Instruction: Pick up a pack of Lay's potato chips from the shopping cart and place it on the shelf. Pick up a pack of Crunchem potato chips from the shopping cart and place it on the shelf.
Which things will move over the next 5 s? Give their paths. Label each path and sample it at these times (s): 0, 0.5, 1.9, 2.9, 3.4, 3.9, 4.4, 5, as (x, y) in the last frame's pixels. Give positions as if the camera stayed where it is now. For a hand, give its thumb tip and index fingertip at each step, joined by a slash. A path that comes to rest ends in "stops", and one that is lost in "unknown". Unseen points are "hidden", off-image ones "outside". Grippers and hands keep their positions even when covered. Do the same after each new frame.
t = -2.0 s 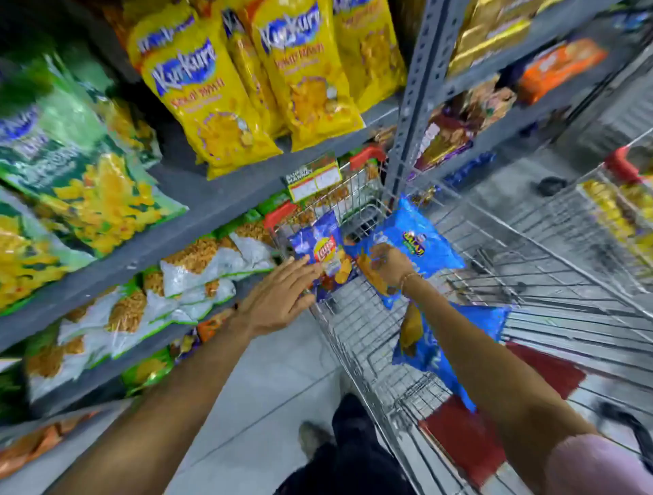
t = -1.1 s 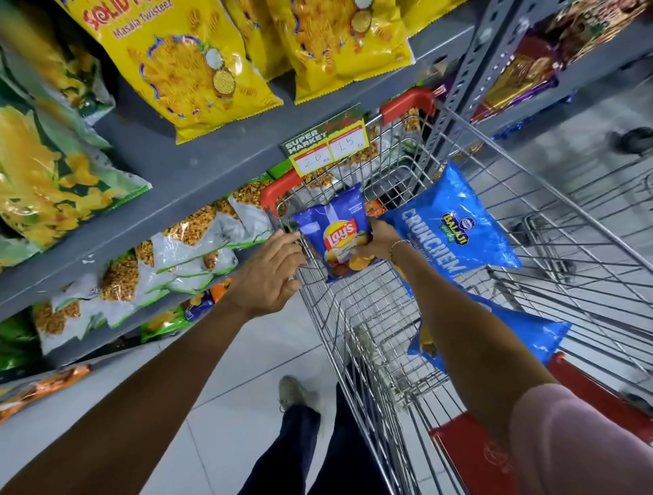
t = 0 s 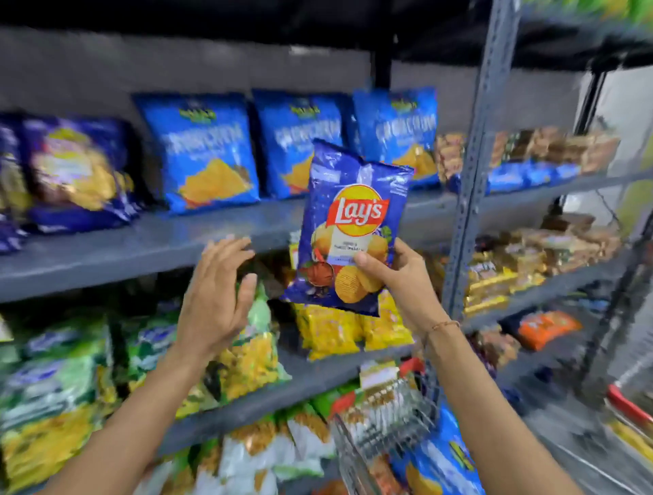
dark blue Lay's chips pack: (350, 230) (95, 157) (66, 174) stops
blue Balaji Crunchem chips pack: (441, 464) hidden hidden (453, 457) (447, 462) (454, 389) (366, 220) (225, 143)
left hand: (251, 270)/(253, 253) outside (24, 224)/(38, 223) (434, 436)/(421, 438) (434, 427)/(425, 435) (427, 362)/(414, 369) (322, 169)/(311, 205) (192, 108)/(183, 140)
right hand: (354, 263)/(358, 243) (93, 179)/(123, 167) (127, 228)/(127, 226) (466, 491)/outside (464, 483)/(479, 491) (484, 399)/(486, 404) (418, 186)/(411, 206) (259, 102)/(268, 122)

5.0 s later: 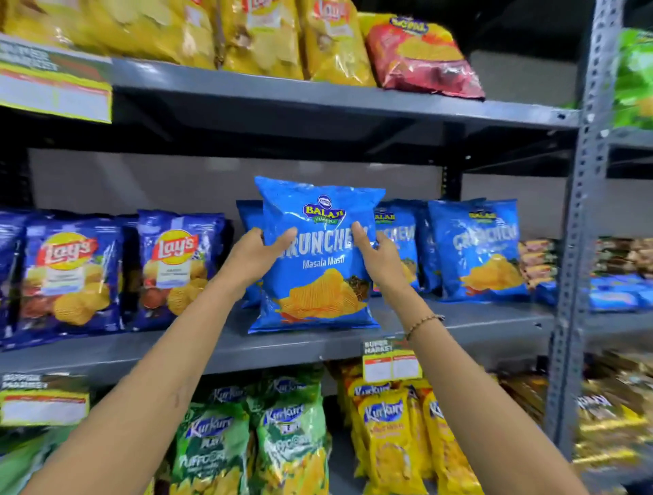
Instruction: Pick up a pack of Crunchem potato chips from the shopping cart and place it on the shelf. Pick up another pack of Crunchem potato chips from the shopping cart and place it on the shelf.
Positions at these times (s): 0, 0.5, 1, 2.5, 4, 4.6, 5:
blue Balaji Crunchem chips pack: (318, 256) (303, 253) stops
blue Balaji Crunchem chips pack: hidden hidden hidden outside (443, 285) (415, 247) (409, 251)
left hand: (297, 228)/(281, 249) (284, 236)/(277, 246) (312, 276)/(305, 276) outside (414, 267)/(402, 273) (396, 233)/(388, 242) (397, 257)/(373, 249)
right hand: (353, 223)/(354, 235) (332, 225)/(334, 240) (360, 285)/(360, 275) outside (503, 257)/(502, 290) (450, 222)/(463, 246) (445, 236)/(448, 239)

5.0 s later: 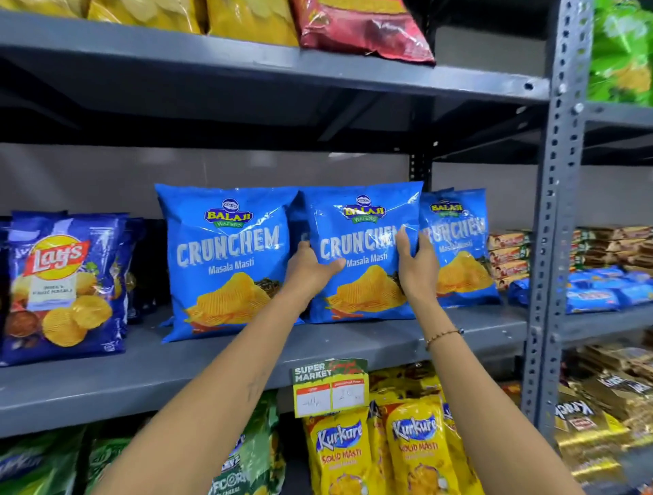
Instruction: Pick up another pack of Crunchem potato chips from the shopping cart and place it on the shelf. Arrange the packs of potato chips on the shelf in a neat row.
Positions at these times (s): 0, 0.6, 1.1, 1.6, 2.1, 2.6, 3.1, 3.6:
blue Balaji Crunchem chips pack: (230, 260) (230, 260) (230, 260) (230, 260) (235, 257) (222, 258) (213, 263) (213, 263)
left hand: (344, 261)/(320, 251) (187, 282)/(190, 288) (38, 346)/outside (17, 334)/outside (199, 318)/(176, 296) (190, 317)/(167, 302) (313, 292)/(292, 265) (336, 301)/(304, 281)
right hand: (400, 233)/(406, 236) (265, 274)/(253, 269) (69, 341)/(116, 310) (80, 321)/(123, 295) (260, 309)/(298, 274) (239, 311)/(276, 282) (390, 283)/(424, 257) (381, 303)/(399, 288)

